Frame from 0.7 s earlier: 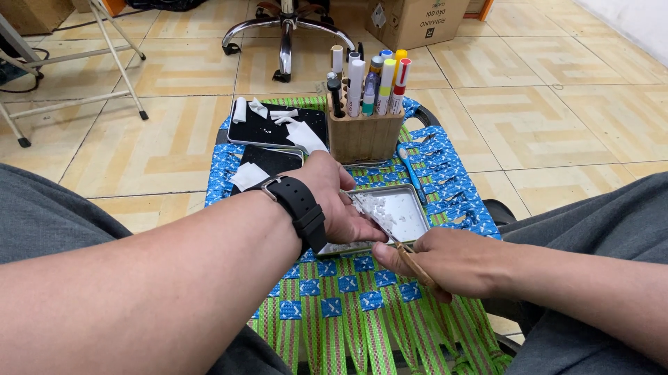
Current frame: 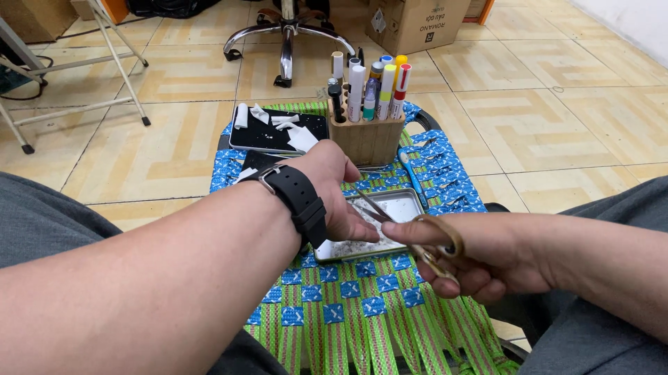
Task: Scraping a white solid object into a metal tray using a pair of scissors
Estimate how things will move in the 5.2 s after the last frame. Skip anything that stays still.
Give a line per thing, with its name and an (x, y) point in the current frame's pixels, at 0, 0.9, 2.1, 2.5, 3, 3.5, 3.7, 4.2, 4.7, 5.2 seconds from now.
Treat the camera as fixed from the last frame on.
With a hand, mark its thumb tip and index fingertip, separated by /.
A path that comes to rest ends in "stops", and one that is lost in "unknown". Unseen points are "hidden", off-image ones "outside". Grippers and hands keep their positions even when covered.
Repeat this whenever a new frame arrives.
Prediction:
gold-handled scissors: (412, 237) (417, 225) (478, 240) (482, 218) (480, 220) (462, 230) (457, 228) (453, 224) (454, 220) (444, 221)
left hand: (358, 183)/(359, 208) (373, 154)/(355, 176) (336, 244)/(335, 227) (393, 251)/(365, 215) (378, 255)/(377, 255) (337, 245)/(335, 237) (341, 246)/(339, 234) (361, 245)/(351, 222) (400, 258)/(374, 235) (380, 224)/(367, 223)
right hand: (380, 228)/(431, 274) (399, 199)/(431, 254) (488, 265)/(520, 264) (495, 246)/(529, 245) (500, 247)/(523, 249) (500, 252)/(508, 256) (486, 251)/(498, 249) (465, 250)/(491, 243) (463, 250)/(497, 242) (421, 222)/(471, 261)

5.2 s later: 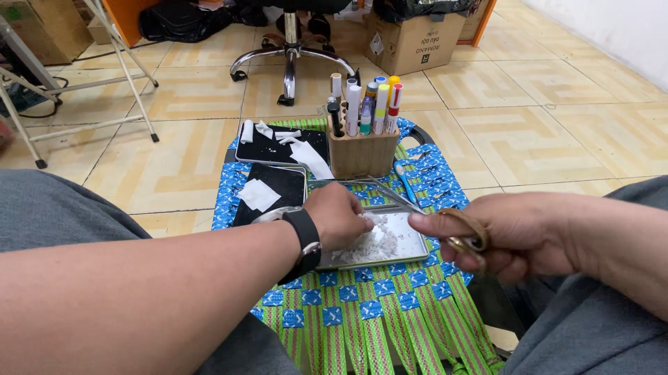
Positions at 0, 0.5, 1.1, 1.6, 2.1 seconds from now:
gold-handled scissors: (430, 218) (403, 250) (401, 253) stops
left hand: (375, 226)/(363, 225) (372, 226)/(365, 236) (375, 234)/(368, 246) (369, 232)/(368, 239) (367, 229)/(368, 238)
right hand: (410, 219)/(456, 255) (379, 241)/(427, 288) (374, 250)/(423, 287) (374, 241)/(419, 284) (373, 254)/(429, 293)

